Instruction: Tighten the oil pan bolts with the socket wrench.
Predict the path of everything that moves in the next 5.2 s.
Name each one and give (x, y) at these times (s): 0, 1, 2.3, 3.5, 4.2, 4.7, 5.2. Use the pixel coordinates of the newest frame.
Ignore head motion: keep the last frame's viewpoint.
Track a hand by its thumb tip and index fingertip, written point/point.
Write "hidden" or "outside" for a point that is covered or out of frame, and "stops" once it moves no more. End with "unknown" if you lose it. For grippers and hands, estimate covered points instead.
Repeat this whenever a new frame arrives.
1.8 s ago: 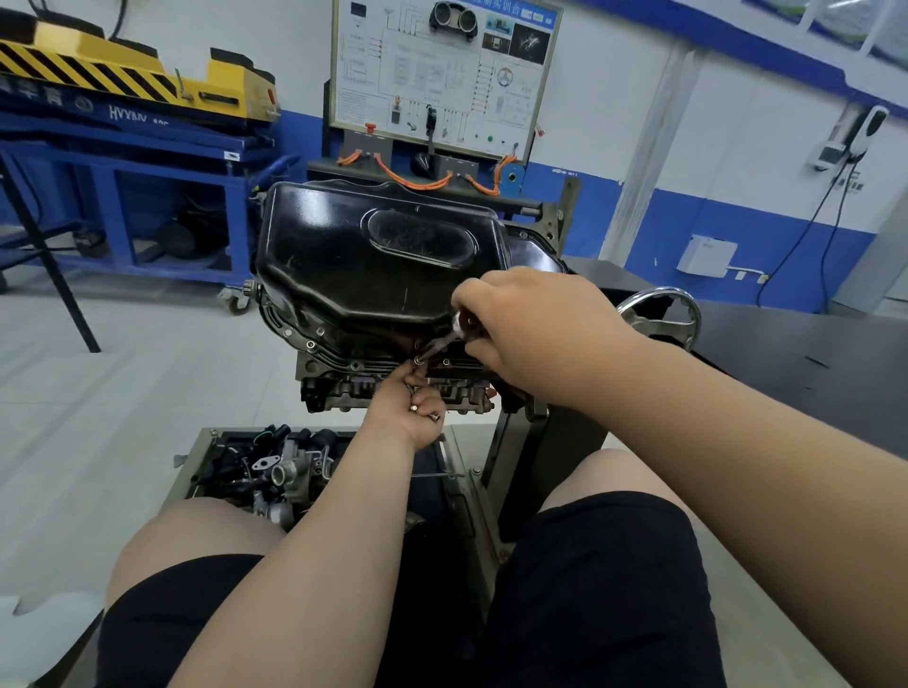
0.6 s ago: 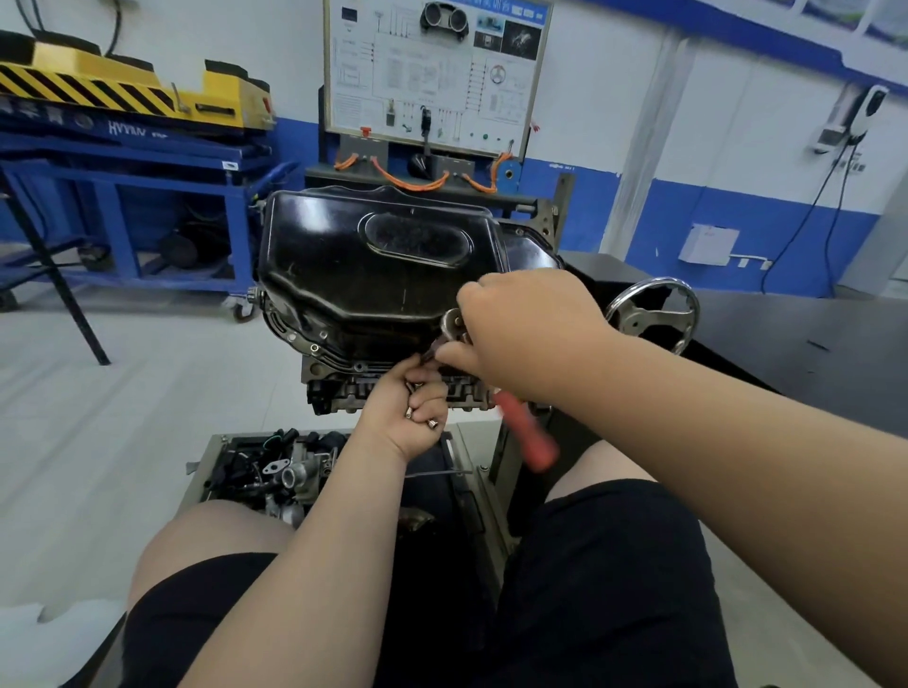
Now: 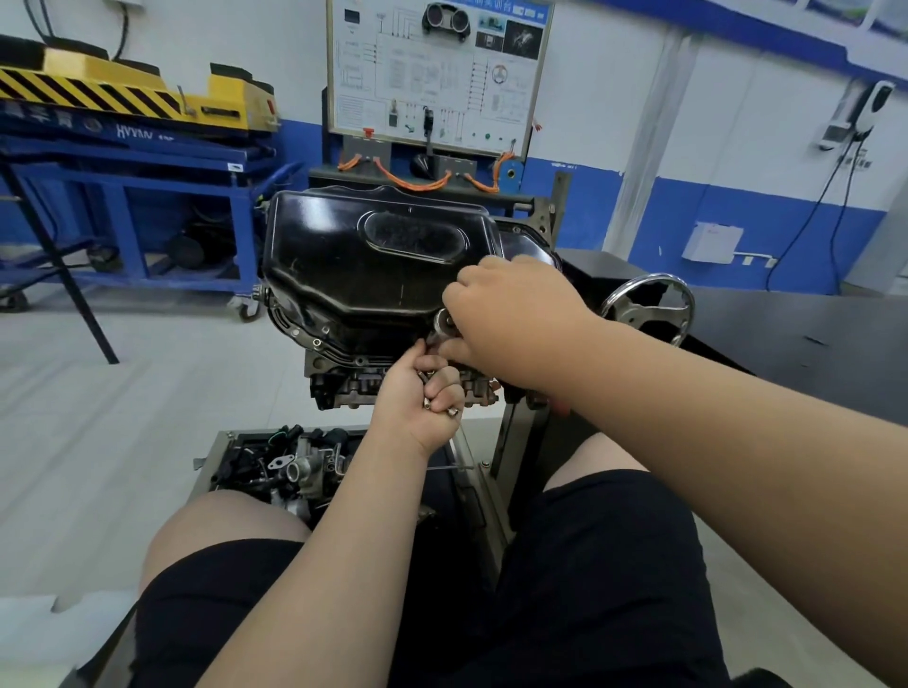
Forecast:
red-handled ratchet socket wrench: (448, 325) (524, 246) (454, 410) (421, 329) (439, 224) (545, 289) (538, 281)
handful of steel bolts: (437, 404) (428, 396) (427, 392) (433, 388) (440, 386) (430, 405) (432, 404)
left hand: (430, 341)/(435, 349) (425, 340)/(424, 342) (434, 353)/(433, 359) (432, 353)/(422, 354) (436, 351)/(425, 355) (426, 332)/(419, 355) (430, 340)/(419, 360)
right hand: (429, 321)/(456, 316) (430, 302)/(426, 292) (416, 336)/(463, 348) (431, 311)/(440, 323) (430, 294)/(424, 301) (418, 327)/(423, 320) (424, 328)/(430, 327)

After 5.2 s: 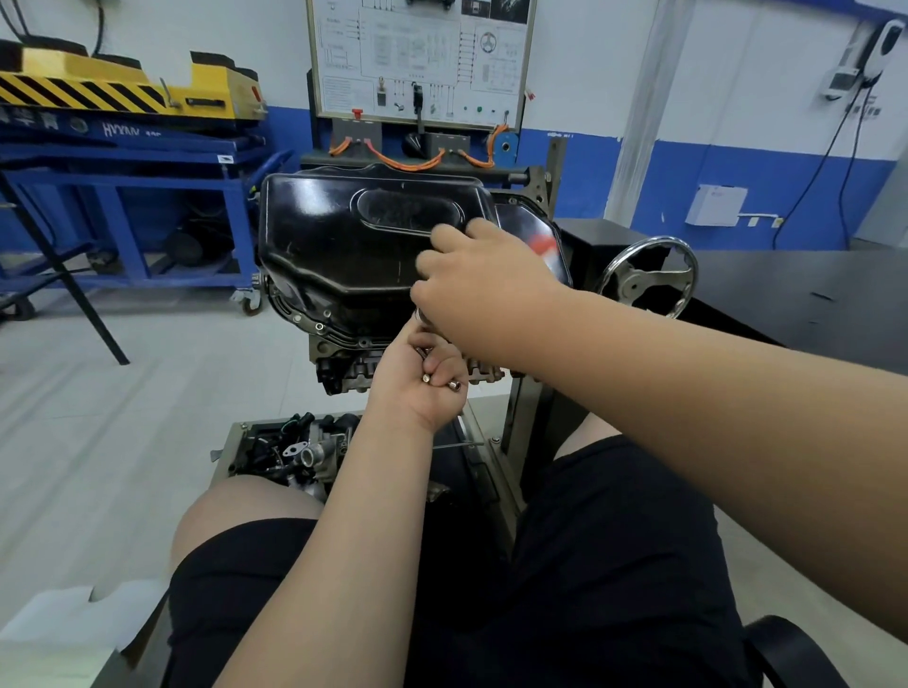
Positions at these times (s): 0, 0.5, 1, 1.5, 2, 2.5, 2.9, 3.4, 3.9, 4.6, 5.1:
red-handled ratchet socket wrench: (535, 248) (425, 320) (554, 262) (474, 383) (424, 325) (453, 390) (478, 210) (454, 228) (446, 232) (437, 309) (505, 230)
left hand: (431, 316)/(420, 336) (429, 315)/(420, 335) (435, 317)/(424, 334) (438, 309)/(429, 339) (432, 328)/(416, 350) (436, 337)/(428, 341) (429, 319)/(426, 335) (432, 307)/(434, 337) (438, 310)/(434, 342) (432, 319)/(441, 330) (434, 314)/(428, 336)
right hand: (424, 303)/(429, 302) (418, 305)/(427, 299) (426, 294)/(430, 289) (424, 311)/(468, 317) (423, 319)/(439, 310) (418, 324)/(478, 322) (431, 290)/(423, 288) (435, 294)/(421, 290) (439, 297)/(423, 299) (427, 322)/(430, 286) (425, 311)/(426, 304)

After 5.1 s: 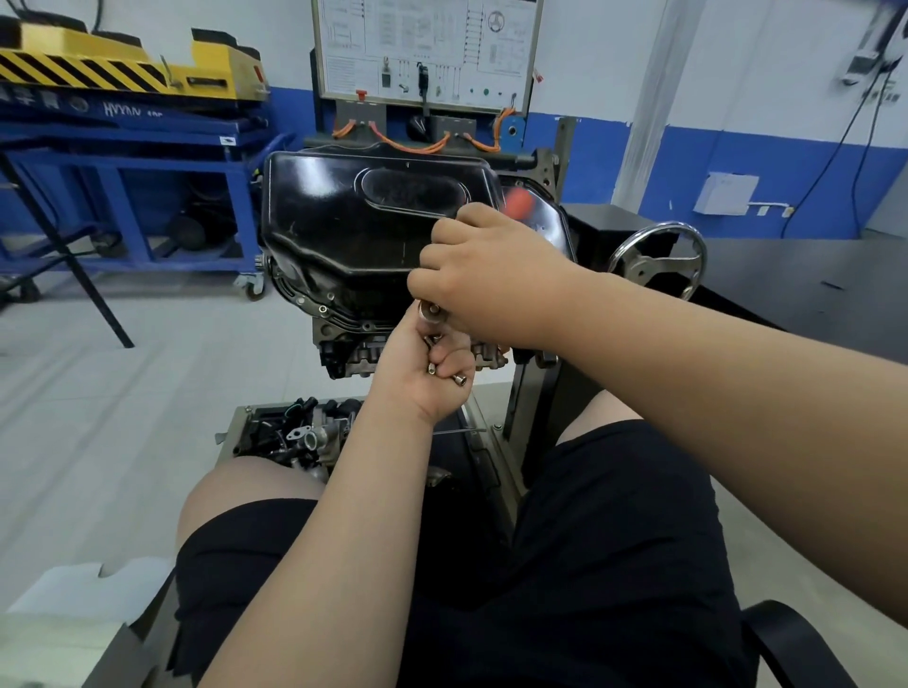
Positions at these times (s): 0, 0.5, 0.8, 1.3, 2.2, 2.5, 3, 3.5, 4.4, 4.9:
red-handled ratchet socket wrench: (512, 210) (451, 210) (485, 373) (475, 374) (430, 195) (477, 368) (453, 370) (433, 289) (500, 201) (455, 215)
handful of steel bolts: (443, 372) (451, 369) (446, 365) (443, 363) (444, 361) (439, 362) (427, 354) (437, 364) (442, 366) (448, 370)
left hand: (438, 296)/(432, 318) (445, 294)/(439, 321) (440, 293)/(432, 327) (449, 299)/(441, 313) (432, 289)/(431, 307) (446, 316)/(428, 319) (439, 309)/(424, 322) (433, 296)/(430, 314) (440, 294)/(427, 320) (449, 311)/(437, 326)
right hand: (429, 291)/(430, 286) (445, 284)/(438, 282) (428, 301)/(472, 310) (427, 299)/(470, 313) (432, 269)/(419, 256) (428, 290)/(470, 307) (425, 303)/(470, 313) (429, 286)/(466, 297) (434, 280)/(445, 293) (440, 290)/(429, 293)

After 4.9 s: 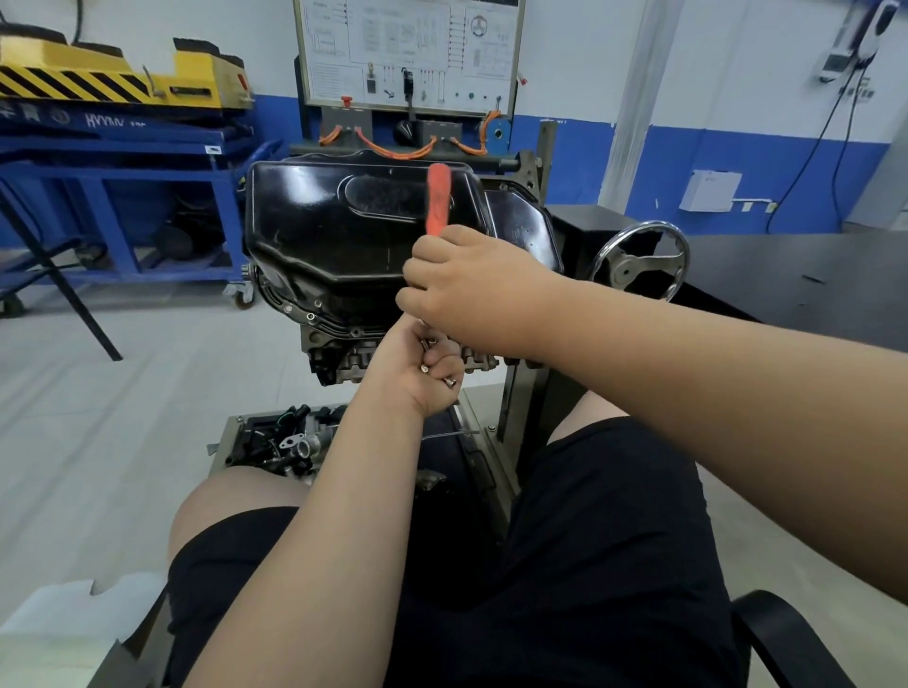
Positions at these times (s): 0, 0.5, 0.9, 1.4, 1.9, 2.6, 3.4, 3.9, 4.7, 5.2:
red-handled ratchet socket wrench: (437, 220) (473, 196) (419, 313) (433, 218) (446, 211) (423, 318) (491, 357) (439, 309) (434, 291) (452, 257)
handful of steel bolts: (436, 373) (432, 374) (428, 372) (438, 376) (435, 377) (432, 384) (438, 375) (435, 380) (420, 419) (413, 395)
left hand: (436, 315)/(423, 330) (433, 297)/(436, 312) (433, 312)/(414, 329) (434, 299)/(430, 327) (430, 300)/(426, 325) (421, 298)/(426, 330) (435, 305)/(419, 330) (418, 298)/(425, 333) (410, 403)/(416, 390) (414, 355)/(410, 356)
right hand: (425, 295)/(414, 298) (434, 276)/(423, 272) (416, 295)/(445, 295) (429, 286)/(424, 287) (432, 279)/(428, 292) (426, 305)/(441, 300) (422, 331)/(459, 308) (439, 296)/(453, 292) (419, 305)/(425, 268) (440, 270)/(447, 260)

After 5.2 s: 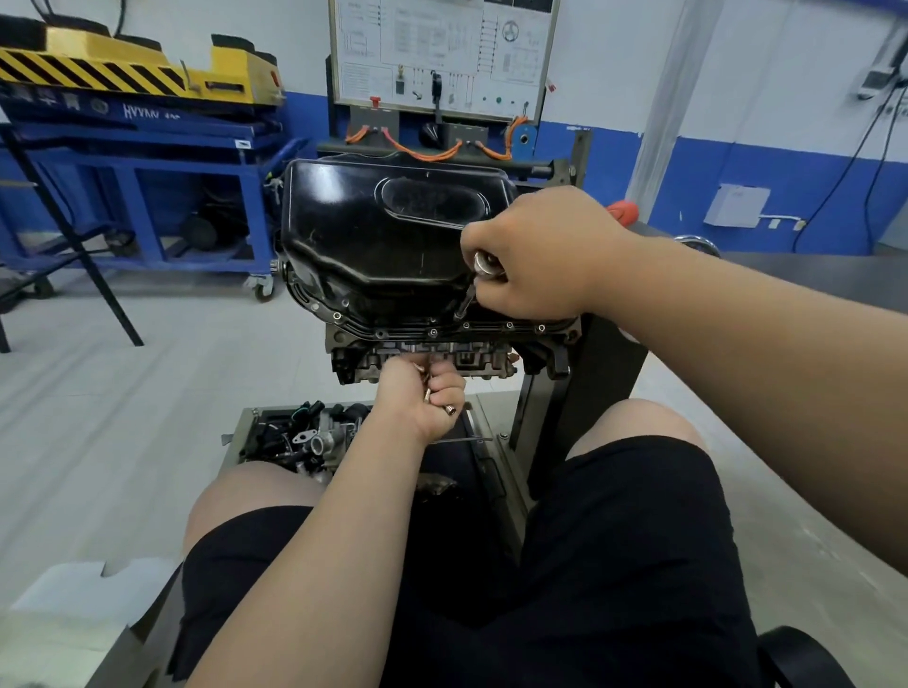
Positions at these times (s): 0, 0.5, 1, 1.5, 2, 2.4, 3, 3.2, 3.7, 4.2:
red-handled ratchet socket wrench: (490, 265) (476, 271) (478, 276) (469, 271) (470, 267) (479, 257) (481, 249) (483, 247) (446, 313) (418, 308)
handful of steel bolts: (437, 401) (425, 433) (407, 435) (419, 434) (412, 417) (411, 425) (401, 423) (404, 406) (403, 387) (398, 385)
steel oil pan bolt: hidden hidden hidden (418, 373) (407, 367) (406, 363) (401, 364) (398, 353) (389, 338) (382, 335)
left hand: (439, 361)/(436, 362) (400, 361)/(419, 387) (402, 402)/(413, 394) (417, 373)/(437, 377) (412, 362)/(420, 368) (406, 354)/(416, 365) (401, 345)/(406, 373) (397, 332)/(405, 359) (394, 339)/(401, 339) (387, 333)/(389, 340)
right hand: (477, 278)/(484, 268) (462, 287)/(472, 281) (461, 291)/(464, 279) (453, 287)/(459, 282) (449, 284)/(458, 284) (453, 277)/(463, 280) (458, 268)/(470, 272) (461, 264)/(457, 269) (426, 314)/(426, 300) (401, 300)/(406, 291)

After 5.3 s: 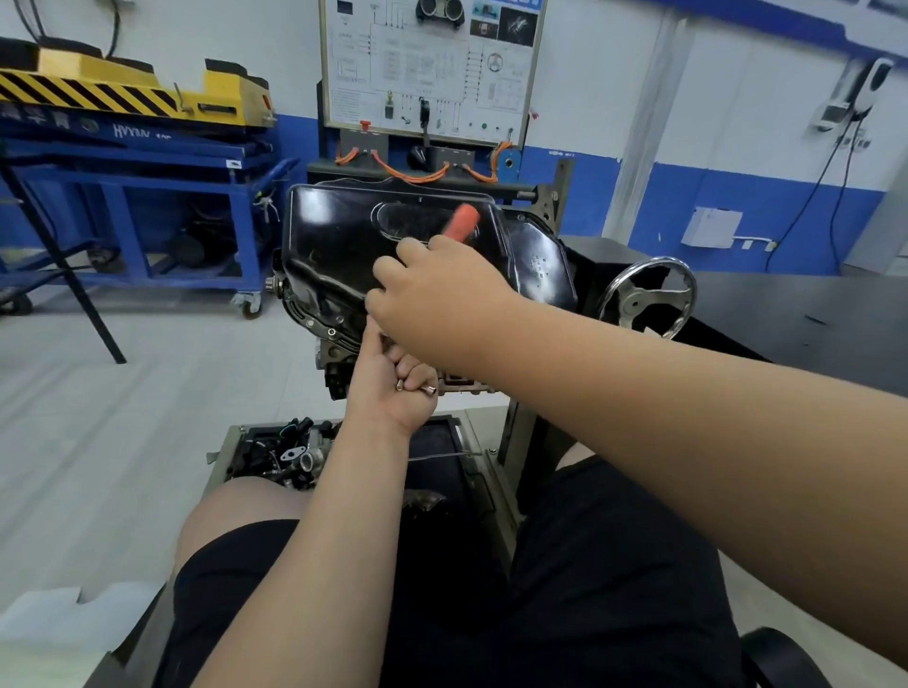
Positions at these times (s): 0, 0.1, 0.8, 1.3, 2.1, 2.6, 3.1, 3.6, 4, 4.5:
red-handled ratchet socket wrench: (454, 234) (382, 320) (452, 383) (390, 320) (433, 390) (445, 383) (459, 381) (389, 318) (411, 393) (410, 401)
handful of steel bolts: (414, 387) (412, 392) (400, 393) (401, 393) (404, 396) (409, 394) (407, 392) (403, 388) (393, 386) (395, 383)
left hand: (387, 321)/(389, 353) (386, 319)/(388, 356) (389, 320)/(387, 338) (394, 311)/(392, 337) (406, 337)/(391, 347) (405, 327)/(394, 345) (394, 315)/(397, 339) (395, 316)/(388, 340) (403, 335)/(394, 338) (400, 323)/(401, 335)
right hand: (391, 302)/(385, 300) (397, 312)/(405, 321) (381, 314)/(408, 319) (390, 310)/(401, 309) (390, 314)/(438, 328) (399, 312)/(440, 314) (384, 315)/(419, 310) (390, 307)/(407, 301) (385, 318)/(444, 324) (390, 322)/(439, 334)

